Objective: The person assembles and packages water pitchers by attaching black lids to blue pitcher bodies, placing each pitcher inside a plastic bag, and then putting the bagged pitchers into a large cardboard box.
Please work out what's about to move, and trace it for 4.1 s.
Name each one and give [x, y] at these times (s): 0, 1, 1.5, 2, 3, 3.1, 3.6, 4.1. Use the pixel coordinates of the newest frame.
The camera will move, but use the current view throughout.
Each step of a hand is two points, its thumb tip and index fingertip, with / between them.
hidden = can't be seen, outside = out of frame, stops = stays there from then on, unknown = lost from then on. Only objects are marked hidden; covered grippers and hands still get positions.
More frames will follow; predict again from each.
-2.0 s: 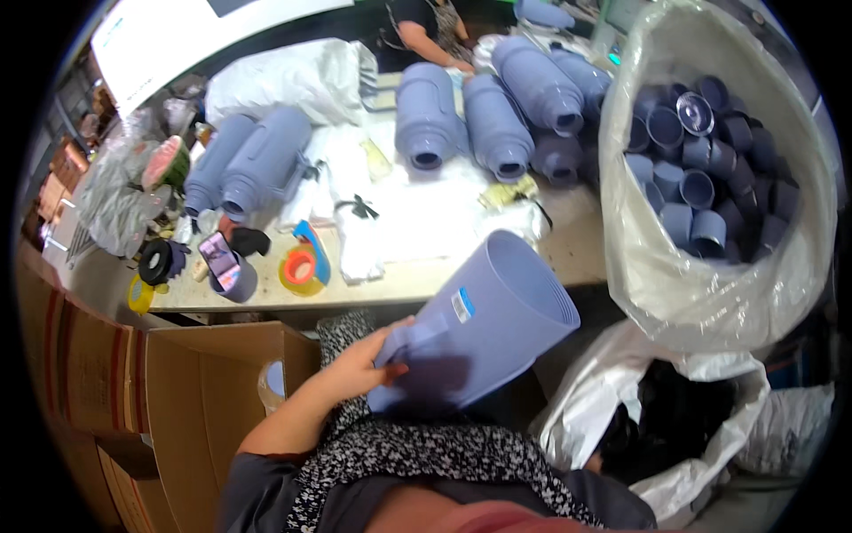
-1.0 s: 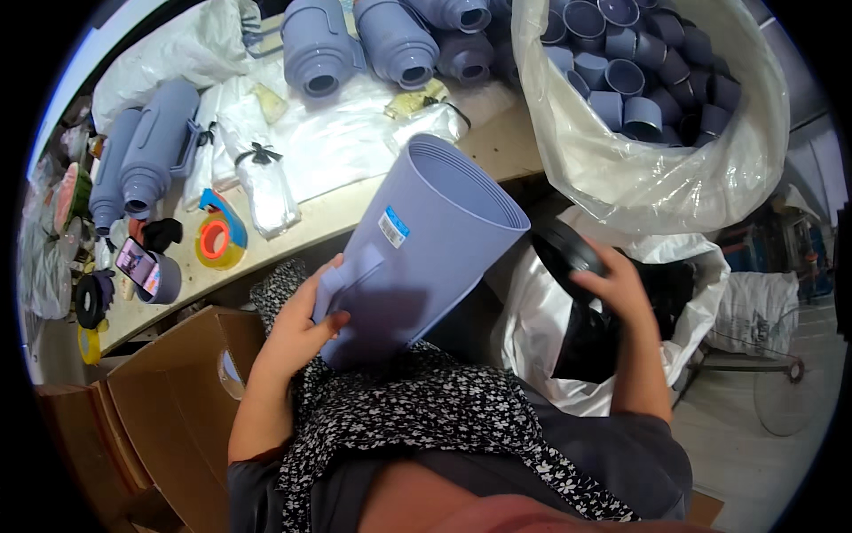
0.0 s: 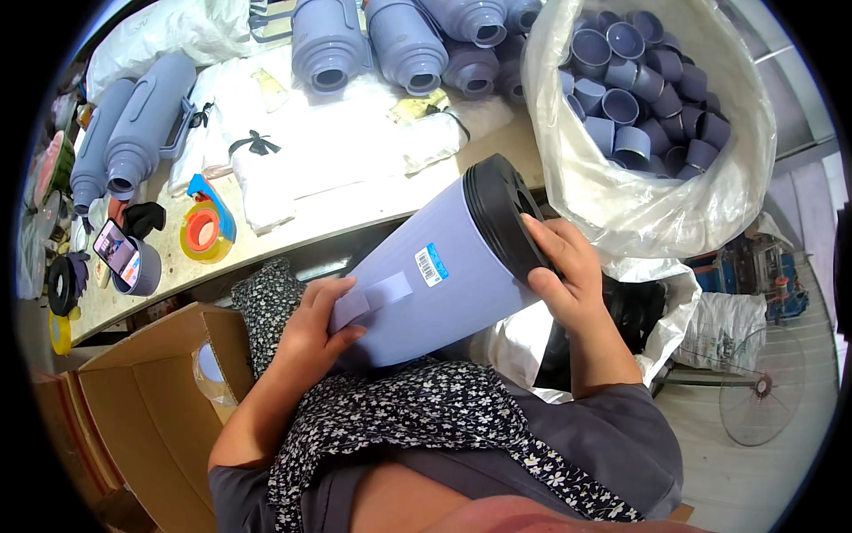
blue pitcher body: [429, 273] [422, 279] [414, 280] [378, 263] [423, 276] stops
round black lid: [509, 216] [502, 201] [496, 194] [440, 167] [482, 228] stops
left hand: [356, 331]/[350, 281] [385, 362]/[376, 331] [347, 336]/[340, 299] [383, 365]/[381, 338] [369, 295]/[356, 250] [369, 294]/[356, 248] [368, 298]/[356, 249] [350, 292]/[335, 254]
right hand: [529, 276]/[528, 218] [528, 239]/[521, 200] [528, 226]/[509, 186] [500, 151]/[471, 164] [487, 81]/[463, 95] [459, 101]/[441, 116] [565, 179]/[547, 131] [451, 147]/[430, 157]

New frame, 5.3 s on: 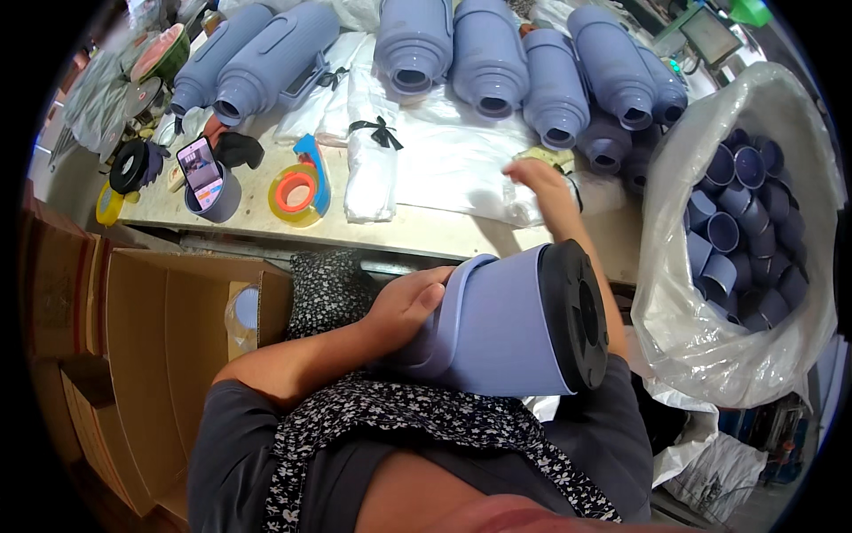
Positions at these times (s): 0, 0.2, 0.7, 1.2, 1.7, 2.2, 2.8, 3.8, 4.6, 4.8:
blue pitcher body: [490, 324] [494, 306] [495, 316] [497, 308] [488, 354] [484, 346] [427, 276] [223, 432] [225, 435] [203, 434]
round black lid: [575, 316] [568, 305] [569, 305] [567, 302] [576, 314] [581, 313] [482, 135] hidden hidden hidden
clear plastic bag: hidden hidden [436, 174] [432, 172] [457, 193] [564, 292] [436, 244] [223, 425] [228, 428] [201, 427]
left hand: [441, 288]/[460, 271] [438, 282]/[454, 266] [438, 282]/[454, 266] [438, 280]/[449, 265] [442, 234]/[439, 218] [484, 246]/[480, 239] [401, 341]/[402, 304] [220, 414]/[215, 407] [246, 418]/[236, 406] [228, 320]/[213, 301]
right hand: [522, 170]/[512, 181] [454, 185]/[456, 185] [452, 180]/[458, 180] [460, 173]/[461, 171] [498, 192]/[484, 200] [560, 414]/[555, 407] [407, 380]/[407, 380] [433, 344]/[428, 336] [493, 317]/[492, 309] [460, 312]/[456, 301]

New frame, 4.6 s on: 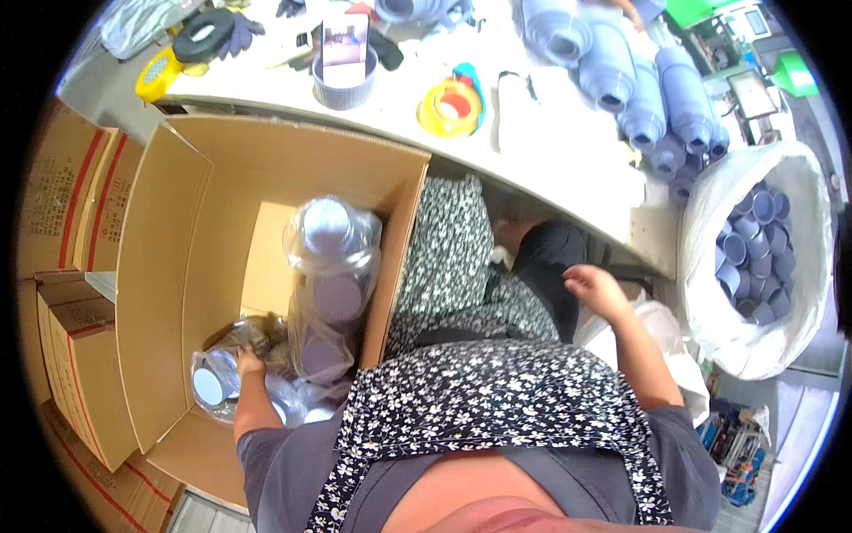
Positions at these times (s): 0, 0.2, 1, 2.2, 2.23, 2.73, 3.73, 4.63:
blue pitcher body: [233, 370] [212, 369] hidden hidden hidden hidden hidden hidden
clear plastic bag: [237, 362] [211, 361] hidden hidden hidden hidden hidden hidden
blue pitcher body: [415, 11] [415, 11] outside [475, 196] [472, 196] [487, 216] [483, 179] [530, 203]
small blue cup cap: [756, 299] [756, 299] [756, 299] [756, 299] [756, 299] [752, 303] [468, 314] [456, 312]
left hand: [257, 353]/[248, 338] [267, 238]/[255, 213] outside [444, 206]/[441, 192] [441, 208]/[437, 194] [449, 212]/[443, 199] [455, 204]/[447, 169] [483, 235]/[474, 199]
right hand: [568, 286]/[567, 277] [543, 273]/[540, 261] [440, 306]/[437, 296] [719, 234]/[724, 213] [737, 233]/[741, 218] [757, 307]/[754, 309] [624, 359]/[634, 347] [592, 403]/[590, 409]

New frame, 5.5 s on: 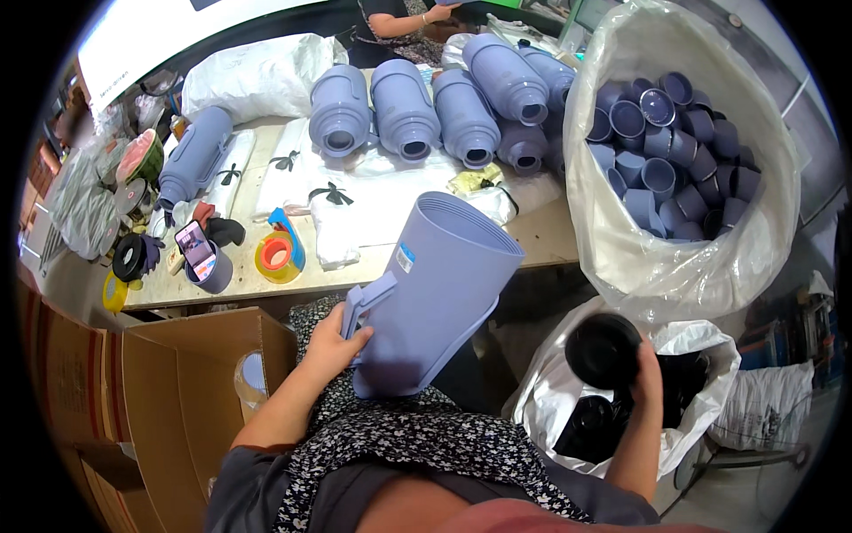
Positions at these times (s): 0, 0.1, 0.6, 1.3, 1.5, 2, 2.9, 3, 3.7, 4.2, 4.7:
blue pitcher body: [433, 296] [439, 304] [451, 314] [448, 315] [450, 315] [459, 320] [456, 316] [454, 315] [459, 327] [463, 332] [449, 316]
round black lid: [603, 350] [571, 310] [522, 235] [510, 247] [512, 248] [527, 253] [514, 260] [517, 262] [512, 270] [524, 274] [501, 246]
left hand: [370, 332]/[359, 313] [374, 343]/[358, 317] [384, 358]/[380, 322] [384, 347]/[383, 315] [387, 345]/[385, 314] [389, 348]/[390, 320] [411, 357]/[403, 332] [421, 368]/[413, 338] [412, 353]/[405, 327] [411, 350]/[407, 326] [399, 329]/[395, 311]
right hand: [639, 350]/[629, 333] [576, 351]/[584, 314] [529, 292]/[543, 227] [530, 281]/[526, 238] [529, 288]/[526, 242] [547, 289]/[548, 244] [524, 291]/[525, 257] [526, 284]/[527, 257] [505, 198]/[469, 185] [496, 209]/[468, 194] [550, 191]/[525, 175]

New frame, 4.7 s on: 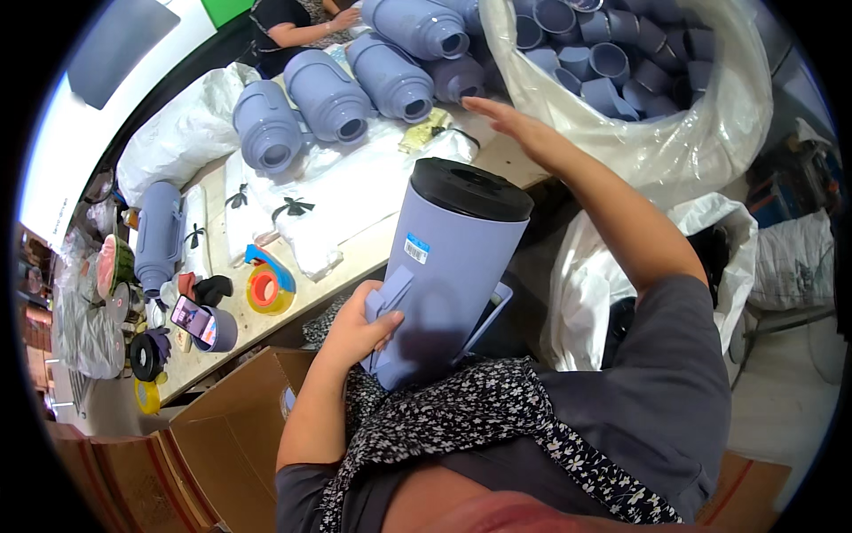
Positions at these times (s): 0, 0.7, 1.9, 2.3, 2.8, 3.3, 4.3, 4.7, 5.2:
blue pitcher body: [446, 280] [444, 285] [398, 295] [382, 304] [408, 294] [393, 272] [404, 281] [391, 290] [401, 261]
round black lid: [471, 189] [478, 200] [425, 178] [401, 181] [476, 184] [481, 216] [478, 195] [480, 202] [399, 148]
clear plastic bag: hidden hidden hidden hidden hidden [341, 196] [345, 203] [423, 201] [397, 233]
left hand: [402, 313]/[392, 296] [406, 315]/[396, 297] [403, 316]/[390, 295] [412, 324]/[393, 298] [335, 295]/[332, 285] [380, 298]/[392, 272] [375, 201]/[378, 205] [364, 205]/[368, 201] [351, 329]/[341, 319]
right hand: [498, 115]/[467, 108] [429, 155]/[392, 155] [454, 187]/[431, 166] [434, 182]/[415, 166] [521, 164]/[499, 184] [549, 169]/[532, 195] [397, 197]/[397, 201] [551, 273]/[543, 270] [461, 360]/[463, 333]

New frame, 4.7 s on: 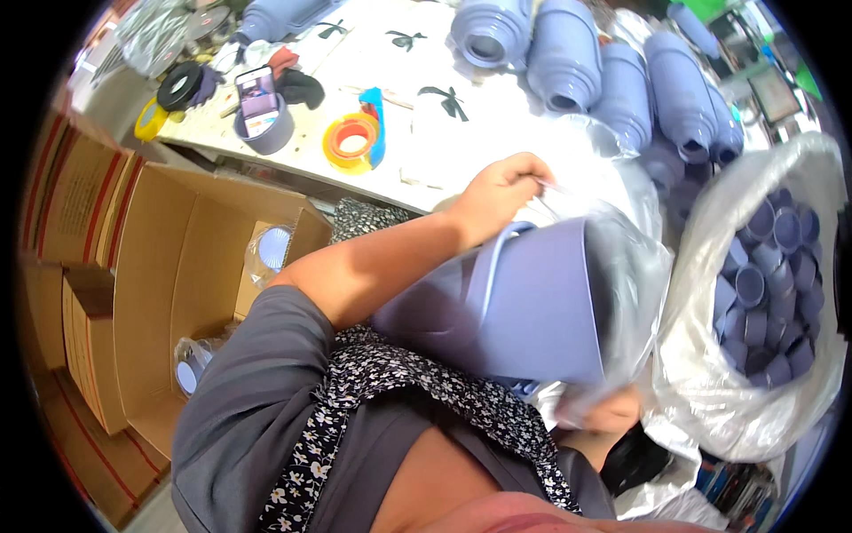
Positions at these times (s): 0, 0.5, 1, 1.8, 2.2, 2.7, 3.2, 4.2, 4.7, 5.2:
blue pitcher body: [506, 304] [497, 252] [305, 294] [233, 368] [238, 327] [210, 282] [210, 282] [210, 282] hidden hidden
small blue cup cap: hidden hidden [287, 348] [219, 376] [224, 321] [208, 266] hidden hidden hidden hidden
round black lid: [615, 296] [583, 164] hidden hidden hidden hidden hidden hidden hidden hidden
clear plastic bag: [606, 266] [518, 227] [319, 293] [236, 360] [242, 321] [208, 292] [208, 292] [208, 292] hidden hidden
blue pitcher body: [491, 29] [491, 29] [491, 29] [491, 29] [491, 29] [494, 18] [466, 164] [465, 215] [474, 176] [484, 234]
small blue cup cap: hidden hidden hidden hidden hidden hidden hidden [755, 288] [477, 343] hidden
round black lid: hidden hidden hidden hidden hidden hidden hidden hidden [591, 452] [556, 432]
left hand: [532, 186]/[537, 186] [394, 258]/[395, 241] [348, 241]/[340, 195] [273, 340]/[268, 336] [275, 347]/[274, 344] [261, 255]/[265, 247] [390, 186]/[411, 181] [389, 208]/[398, 211] [392, 159]/[414, 162] [377, 260]/[395, 222]
right hand: [593, 389]/[589, 379] [451, 365]/[469, 343] [405, 345]/[404, 329] [443, 351]/[446, 342] [515, 190]/[522, 173] [503, 41]/[505, 57] [556, 328]/[521, 306] [750, 308]/[754, 306] [483, 378]/[513, 337] [530, 430]/[537, 435]

